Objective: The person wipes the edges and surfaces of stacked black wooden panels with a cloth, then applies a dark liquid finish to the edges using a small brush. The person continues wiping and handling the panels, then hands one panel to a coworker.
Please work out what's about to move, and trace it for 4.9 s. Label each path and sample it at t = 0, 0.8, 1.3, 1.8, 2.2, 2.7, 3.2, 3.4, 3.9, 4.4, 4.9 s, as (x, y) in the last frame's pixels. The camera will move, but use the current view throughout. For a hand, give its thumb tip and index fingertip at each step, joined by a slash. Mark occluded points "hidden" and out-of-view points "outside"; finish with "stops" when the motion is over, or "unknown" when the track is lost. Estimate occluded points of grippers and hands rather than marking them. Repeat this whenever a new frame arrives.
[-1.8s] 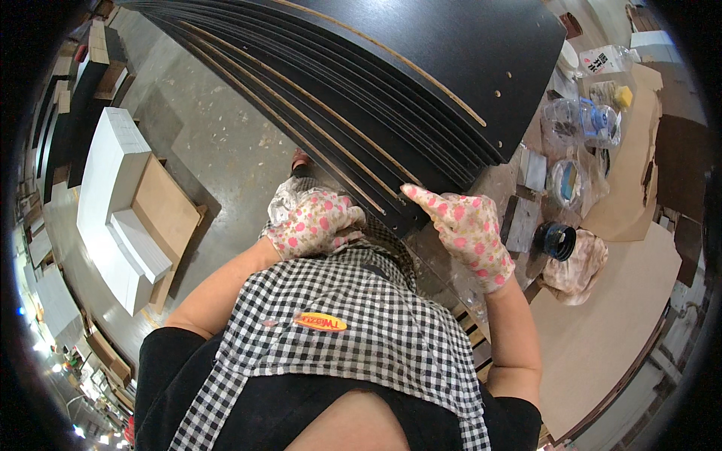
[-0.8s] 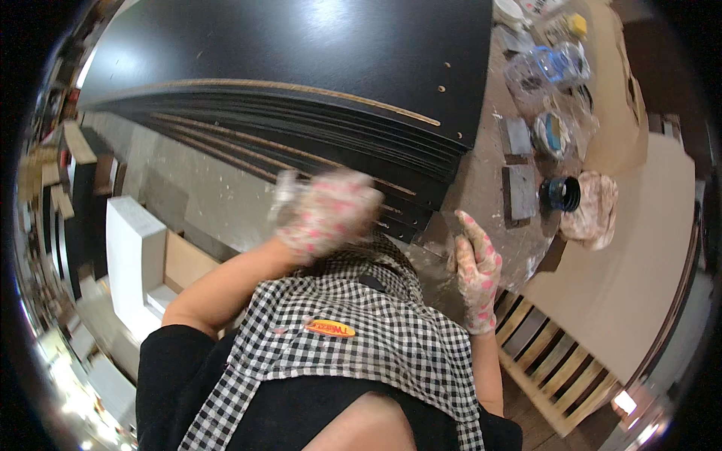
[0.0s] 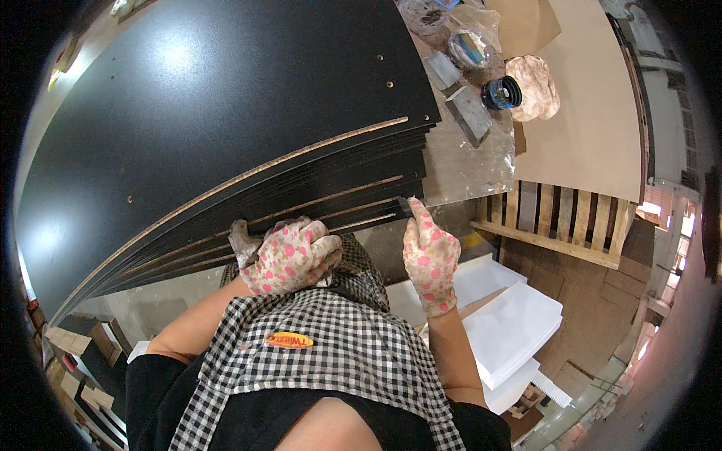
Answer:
small dark scraper blade: (405, 206) (407, 209) (395, 208) (403, 207) (390, 210) (404, 219) (394, 223) (393, 223) (391, 224) (388, 223) hidden
left hand: (323, 262)/(335, 244) (329, 273)/(344, 254) (328, 271)/(341, 256) (318, 272)/(337, 256) (319, 271)/(334, 256) (321, 270)/(331, 256) stops
right hand: (410, 224)/(415, 199) (411, 225)/(417, 199) (397, 231)/(405, 200) (405, 227)/(415, 197) (389, 231)/(402, 201) (398, 238)/(411, 210) (396, 239)/(403, 215) (386, 241)/(394, 214) (392, 238)/(399, 214) (384, 245)/(397, 216) (382, 244)/(395, 215)

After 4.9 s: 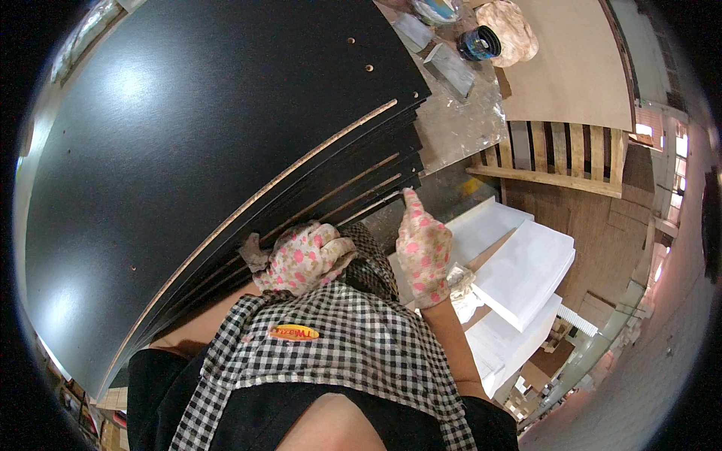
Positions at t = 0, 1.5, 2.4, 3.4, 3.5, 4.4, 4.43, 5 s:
crumpled white cloth: (255, 251) (247, 231) (219, 235) (323, 228) (327, 228) (346, 204) (347, 204) (341, 214)
small dark scraper blade: hidden (431, 157) (420, 119) outside outside hidden hidden hidden
stack of black wooden panels: (205, 152) (205, 152) (205, 152) (154, 122) (159, 120) (173, 95) (173, 95) (165, 102)
left hand: (345, 262)/(353, 245) (325, 207)/(324, 187) (290, 201)/(279, 184) (310, 202)/(316, 213) (306, 197)/(317, 210) (315, 179)/(324, 172) (317, 177)/(325, 169) (306, 187)/(313, 192)
right hand: (402, 221)/(408, 190) (442, 175)/(435, 146) (426, 136)/(420, 111) outside outside outside stops

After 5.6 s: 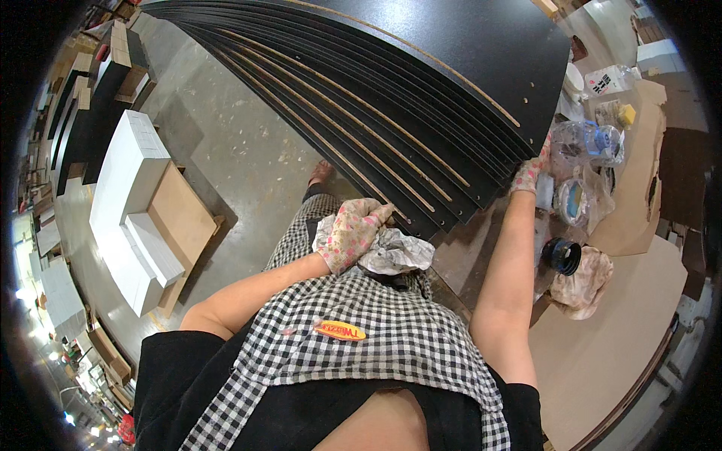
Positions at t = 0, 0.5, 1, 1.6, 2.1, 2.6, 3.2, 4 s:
crumpled white cloth: (393, 251) (398, 251) (416, 243) (318, 171) (317, 161) (330, 152) stops
small dark scraper blade: hidden hidden hidden (456, 231) (439, 229) (433, 236) (433, 247) (445, 251)
stack of black wooden panels: (417, 68) (415, 58) (416, 48) (421, 61) stops
left hand: (391, 207)/(388, 223) (398, 204)/(395, 218) (420, 203)/(414, 215) (385, 197)/(396, 180) (381, 199)/(394, 189) (378, 213)/(380, 204) (358, 224)/(391, 223) (359, 226)/(392, 224)
right hand: (537, 127)/(534, 120) (545, 130)/(533, 117) (531, 136)/(533, 125) (467, 241)/(469, 222) (443, 241)/(447, 230) (427, 248)/(445, 236) (424, 253)/(440, 248) (440, 263)/(453, 249)

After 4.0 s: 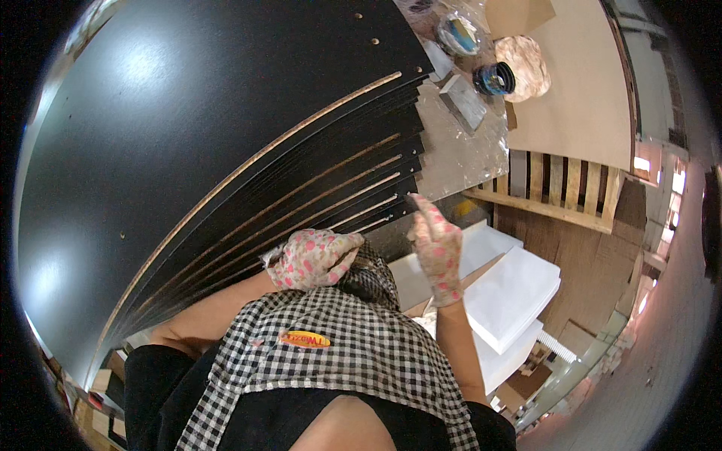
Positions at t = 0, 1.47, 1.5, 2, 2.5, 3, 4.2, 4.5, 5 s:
crumpled white cloth: (272, 258) (272, 259) (272, 259) (270, 258) (277, 271) (276, 265) (269, 265) (285, 275) (296, 258)
small dark scraper blade: (411, 203) (385, 228) (390, 227) (377, 230) hidden hidden hidden (391, 168) hidden
left hand: (344, 265)/(358, 236) (353, 251)/(360, 232) (353, 251)/(360, 232) (351, 249)/(356, 231) (333, 224)/(328, 207) (319, 211)/(310, 199) (314, 211)/(304, 200) (321, 207)/(309, 198) (344, 193)/(335, 181)
right hand: (418, 215)/(413, 195) (388, 243)/(390, 221) (391, 242)/(394, 219) (383, 244)/(384, 221) (408, 202)/(385, 200) (400, 183)/(374, 192) (407, 183)/(381, 191) (408, 169)/(387, 165) (398, 167)/(373, 173)

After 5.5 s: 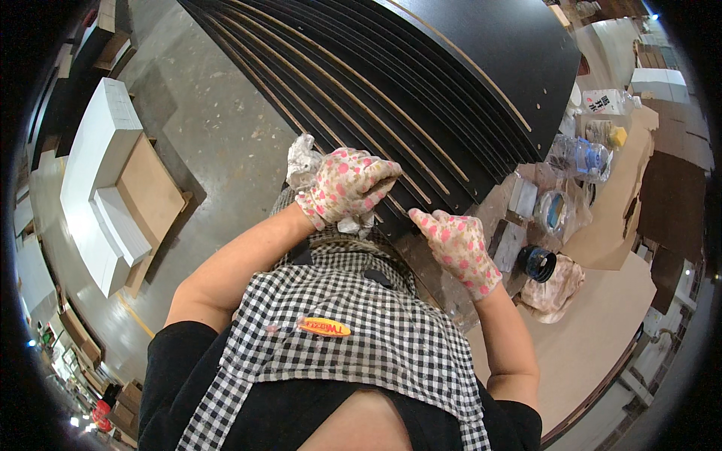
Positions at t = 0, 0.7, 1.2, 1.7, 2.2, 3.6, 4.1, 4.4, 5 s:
crumpled white cloth: (303, 166) (345, 180) (309, 130) (238, 91) (285, 130) outside outside outside hidden
small dark scraper blade: hidden (450, 201) (474, 255) (496, 271) (512, 263) hidden hidden hidden hidden
stack of black wooden panels: (434, 70) (434, 70) (434, 70) (434, 70) (434, 70) (311, 6) (295, 0) outside outside
left hand: (388, 187)/(396, 172) (393, 169)/(402, 149) (328, 156)/(337, 136) (230, 65)/(235, 53) (272, 100)/(281, 92) outside outside outside unknown
right hand: (432, 230)/(415, 210) (454, 217)/(454, 200) (471, 267)/(473, 254) (492, 281)/(495, 276) (499, 277)/(506, 269) (506, 66)/(501, 63) (501, 99)/(498, 102) (502, 71)/(494, 90) (521, 63)/(542, 59)

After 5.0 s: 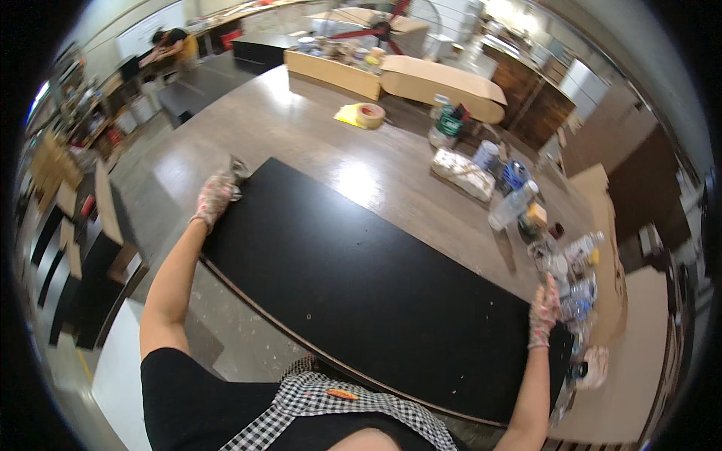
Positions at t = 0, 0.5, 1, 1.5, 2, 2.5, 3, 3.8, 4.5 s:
crumpled white cloth: (236, 176) (412, 285) (347, 305) (482, 309) (233, 125) (288, 130) (330, 101) (222, 122) (145, 204)
left hand: (234, 175)/(231, 166) (327, 274)/(339, 258) (260, 204)/(256, 177) (259, 200)/(251, 180) (173, 194)/(180, 188) (163, 162)/(161, 152) (167, 164)/(165, 153) (169, 153)/(165, 147) (122, 214)/(125, 210)
right hand: (539, 288)/(548, 275) (383, 322)/(393, 286) (336, 351)/(333, 320) (463, 325)/(474, 304) (240, 119)/(245, 102) (267, 140)/(283, 132) (318, 110)/(329, 102) (218, 136)/(221, 126) (153, 203)/(153, 200)

